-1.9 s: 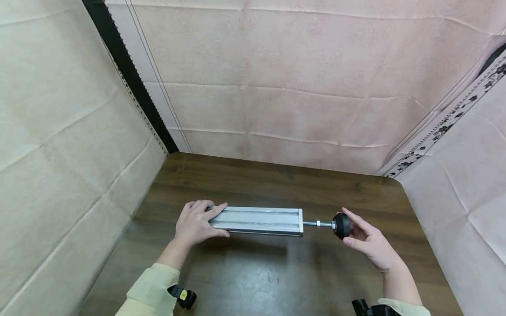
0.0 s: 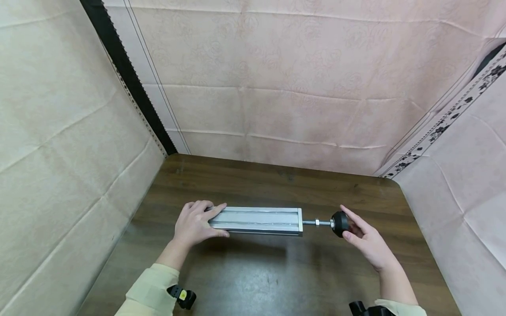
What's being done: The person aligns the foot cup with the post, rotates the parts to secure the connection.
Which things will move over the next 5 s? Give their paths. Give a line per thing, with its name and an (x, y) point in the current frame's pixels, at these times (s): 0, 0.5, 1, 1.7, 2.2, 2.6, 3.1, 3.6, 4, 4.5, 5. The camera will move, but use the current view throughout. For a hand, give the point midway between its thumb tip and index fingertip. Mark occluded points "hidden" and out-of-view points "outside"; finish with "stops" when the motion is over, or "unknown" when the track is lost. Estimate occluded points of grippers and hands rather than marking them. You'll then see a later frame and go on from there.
silver aluminum profile post: (244, 220) (245, 220) (245, 223) (244, 222) (244, 225) (244, 225) (246, 231) (245, 232) (242, 231) (240, 229) (234, 229)
left hand: (226, 221) (226, 220) (226, 223) (224, 223) (225, 226) (228, 225) (234, 234) (240, 234) (239, 231) (239, 227) (244, 227)
right hand: (340, 219) (340, 221) (336, 222) (336, 220) (336, 219) (337, 220) (340, 220) (340, 220) (337, 220) (336, 219) (329, 221)

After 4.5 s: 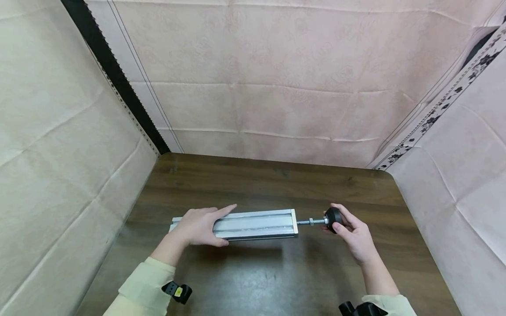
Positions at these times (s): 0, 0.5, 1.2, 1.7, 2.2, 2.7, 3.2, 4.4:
silver aluminum profile post: (234, 226) (227, 227) (225, 225) (224, 226) (217, 228) stops
black foot cup with threaded stem: (329, 220) (322, 222) (320, 221) (319, 223) (313, 225) stops
left hand: (232, 225) (238, 224) (238, 224) (238, 224) (244, 225) stops
right hand: (329, 214) (322, 216) (322, 219) (319, 222) stops

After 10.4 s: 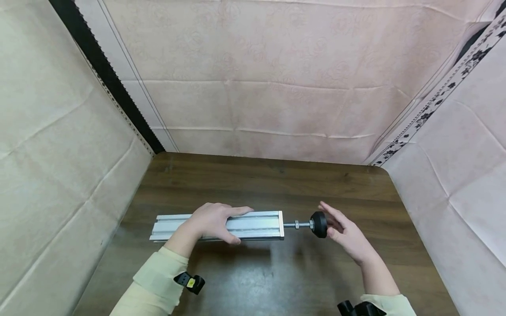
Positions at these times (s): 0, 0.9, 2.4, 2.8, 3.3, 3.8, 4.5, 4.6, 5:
right hand: (320, 216) (320, 222) (315, 227) (314, 221) (315, 225) (318, 222) (322, 216) (320, 221) (318, 217)

